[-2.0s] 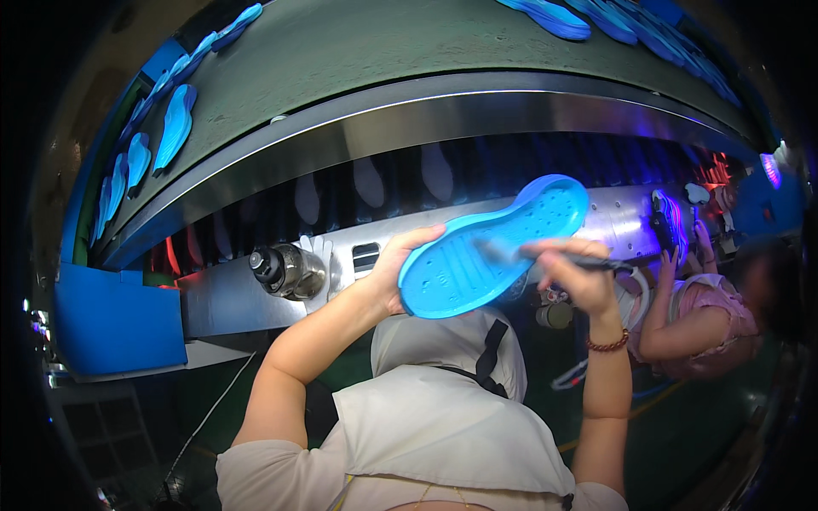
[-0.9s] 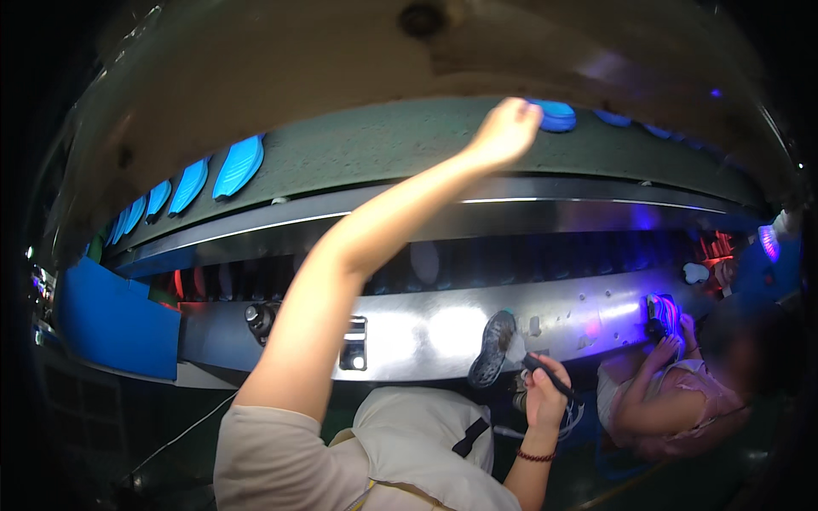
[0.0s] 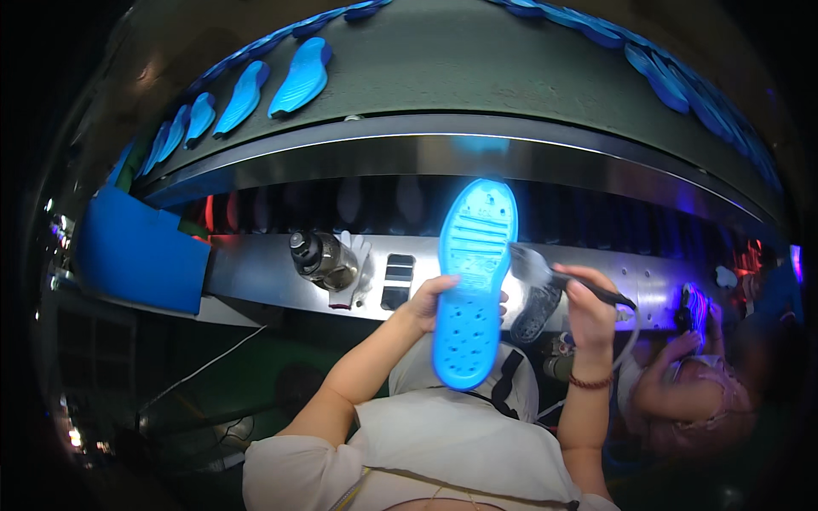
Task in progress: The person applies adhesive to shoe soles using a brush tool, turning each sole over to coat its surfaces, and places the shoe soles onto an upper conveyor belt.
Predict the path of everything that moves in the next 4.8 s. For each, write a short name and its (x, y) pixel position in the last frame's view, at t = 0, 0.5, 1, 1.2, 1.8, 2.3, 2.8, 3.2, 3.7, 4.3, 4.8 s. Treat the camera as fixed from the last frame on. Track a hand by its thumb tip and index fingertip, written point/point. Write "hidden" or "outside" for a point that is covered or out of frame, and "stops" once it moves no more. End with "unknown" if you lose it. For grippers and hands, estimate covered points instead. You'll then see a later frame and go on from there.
black-handled glue brush: (570, 282) (512, 305) (530, 312) (539, 303) (548, 351) (554, 300) (559, 362) (572, 337) (594, 345) (565, 292) (576, 310)
blue shoe sole: (473, 281) (489, 275) (501, 285) (506, 278) (456, 204) (499, 178) (554, 276) (526, 291) (490, 249) (499, 260) (491, 195)
left hand: (453, 269)/(499, 275) (452, 251)/(508, 264) (453, 243)/(522, 264) (450, 235)/(525, 255) (384, 198)/(488, 182) (437, 212)/(512, 207) (508, 242)/(537, 264) (498, 246)/(513, 273) (423, 198)/(479, 214) (447, 205)/(524, 212) (427, 135)/(501, 143)
right hand: (573, 288)/(567, 266) (500, 298)/(501, 285) (520, 313)/(517, 295) (530, 310)/(528, 289) (529, 357)/(528, 339) (556, 306)/(553, 283) (543, 374)/(537, 358) (565, 341)/(559, 329) (584, 352)/(590, 333) (547, 296)/(550, 278) (571, 327)/(572, 303)

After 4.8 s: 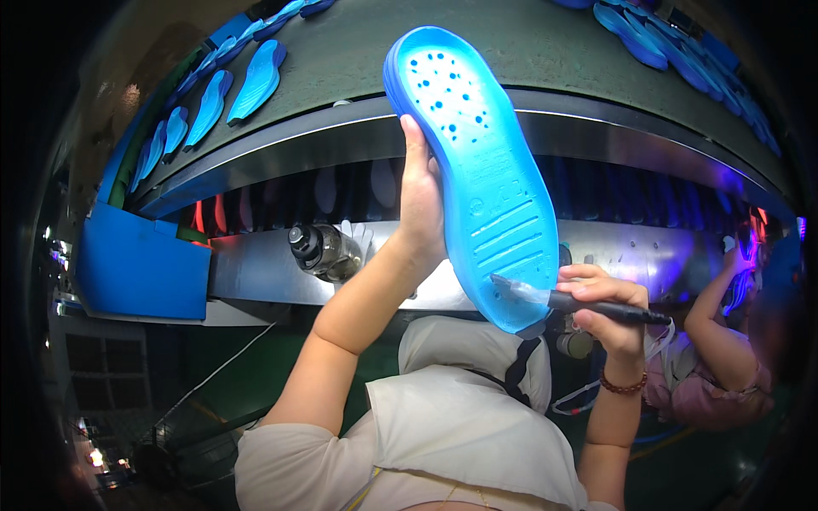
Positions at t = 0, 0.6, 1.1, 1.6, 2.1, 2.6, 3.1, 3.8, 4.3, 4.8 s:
black-handled glue brush: (578, 304) (581, 296) (570, 294) (589, 294) (615, 242) (590, 270) (587, 308) (569, 260) (485, 302) (525, 286)
blue shoe sole: (478, 179) (528, 144) (561, 214) (522, 259) (521, 259) (285, 69) stops
blue shoe sole: (630, 37) (630, 37) (630, 37) (630, 37) (630, 37) (630, 37) (636, 45) (419, 233) (451, 237) (476, 255)
left hand: (399, 121)/(485, 120) (451, 174)/(507, 167) (502, 170)/(538, 199) (508, 213)/(511, 246) (488, 234)/(513, 254) (275, 127)/(310, 94) (613, 48)/(592, 41) (369, 230)/(456, 231) (411, 221)/(479, 222) (426, 213)/(502, 225)
right hand: (573, 322)/(573, 296) (566, 313)/(568, 288) (558, 303)/(554, 282) (576, 303)/(570, 288) (610, 238)/(608, 229) (589, 265)/(582, 250) (580, 310)/(583, 297) (567, 268)/(562, 246) (473, 295)/(471, 285) (514, 297)/(510, 271)

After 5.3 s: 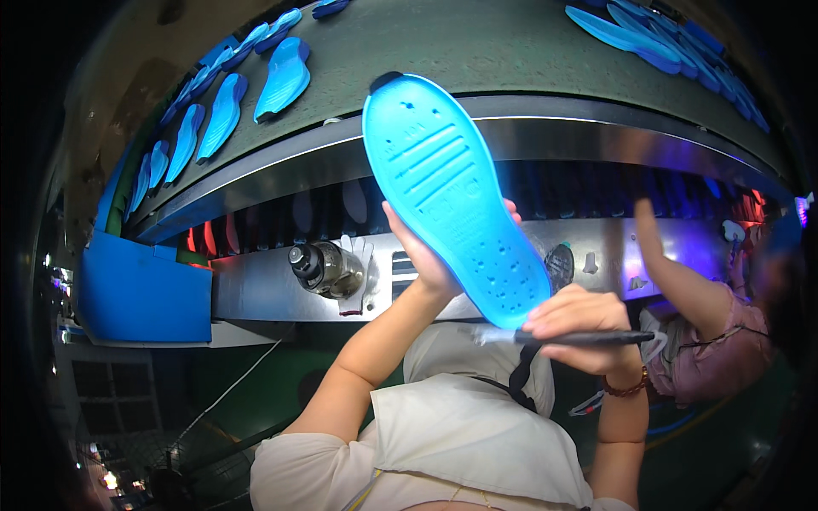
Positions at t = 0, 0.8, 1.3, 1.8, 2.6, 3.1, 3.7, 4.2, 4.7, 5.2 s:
black-handled glue brush: (565, 337) (556, 307) (581, 328) (599, 296) (575, 280) (584, 288) (581, 279) (589, 284) (613, 287) (593, 283)
blue shoe sole: (454, 204) (520, 167) (546, 276) (518, 272) (496, 245) (470, 185) (503, 141) (565, 202) (547, 252) (569, 247)
left hand: (374, 206)/(482, 176) (448, 209)/(509, 196) (515, 244)/(534, 266) (469, 228)/(493, 250) (426, 199)/(512, 191) (380, 140)/(476, 130) (430, 166)/(485, 150) (523, 183)/(548, 201) (523, 216)/(520, 240) (512, 226)/(538, 241)
right hand: (543, 351)/(538, 333) (544, 318)/(541, 296) (572, 339)/(566, 327) (594, 321)/(588, 301) (561, 299)/(562, 280) (576, 317)/(571, 296) (569, 298)/(572, 271) (578, 303)/(574, 286) (603, 298)/(596, 283) (585, 286)/(579, 272)

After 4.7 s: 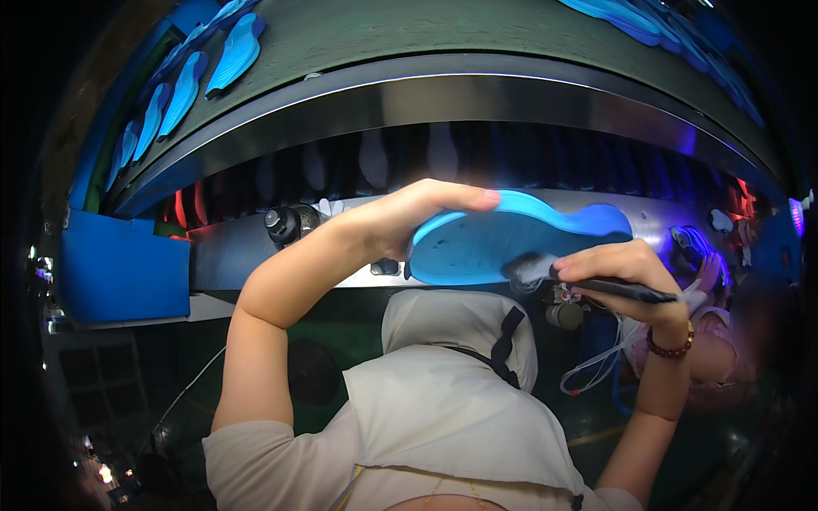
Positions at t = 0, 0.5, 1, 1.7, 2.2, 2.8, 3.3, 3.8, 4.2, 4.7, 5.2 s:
black-handled glue brush: (591, 281) (569, 271) (573, 281) (613, 237) (603, 262) (597, 295) (624, 246) (568, 203) (517, 293) (572, 228) (573, 256)
blue shoe sole: (518, 238) (545, 231) (544, 231) (518, 246) (425, 78) (325, 25) stops
blue shoe sole: (608, 17) (608, 17) (608, 17) (608, 17) (608, 17) (561, 37) (506, 68) (496, 228) (472, 209) (511, 210) (474, 149)
left hand: (493, 196)/(492, 219) (483, 204)/(512, 219) (484, 205)/(520, 220) (464, 218)/(500, 233) (312, 109)/(368, 95) (646, 36)/(642, 20) (383, 107)/(394, 86) (435, 201)/(515, 213) (415, 187)/(484, 193) (439, 171)/(515, 183) (373, 145)/(485, 122)
right hand: (578, 292)/(572, 276) (560, 274)/(555, 257) (565, 277)/(564, 261) (603, 230)/(609, 218) (641, 260)/(608, 241) (600, 299)/(602, 285) (626, 248)/(624, 231) (564, 199)/(557, 187) (503, 290)/(502, 278) (561, 236)/(555, 213) (564, 269)/(565, 250)

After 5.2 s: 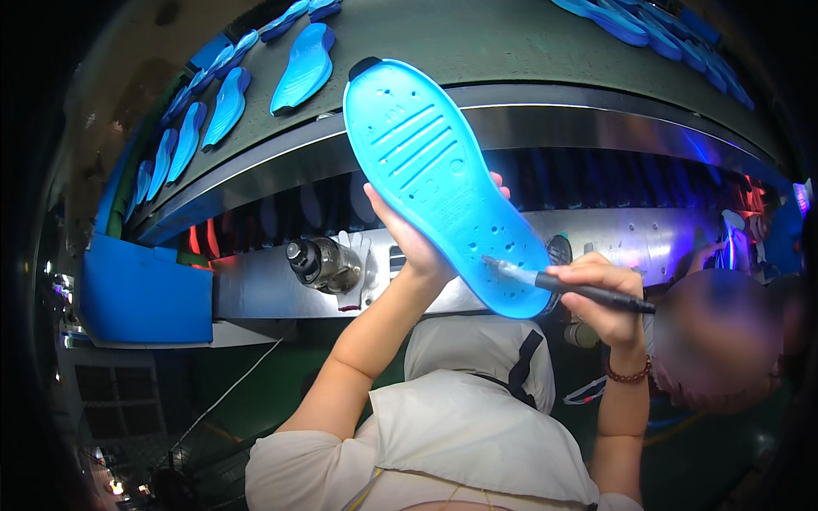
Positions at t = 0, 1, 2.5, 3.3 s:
black-handled glue brush: (569, 286) (582, 326) (590, 280) (550, 294)
blue shoe sole: (445, 189) (539, 268) (485, 203) (513, 118)
left hand: (358, 188)/(469, 152) (514, 228)/(533, 251) (403, 175)/(487, 158) (442, 162)/(495, 151)
right hand: (561, 300)/(559, 280) (573, 336)/(561, 325) (572, 303)/(573, 280) (544, 308)/(540, 283)

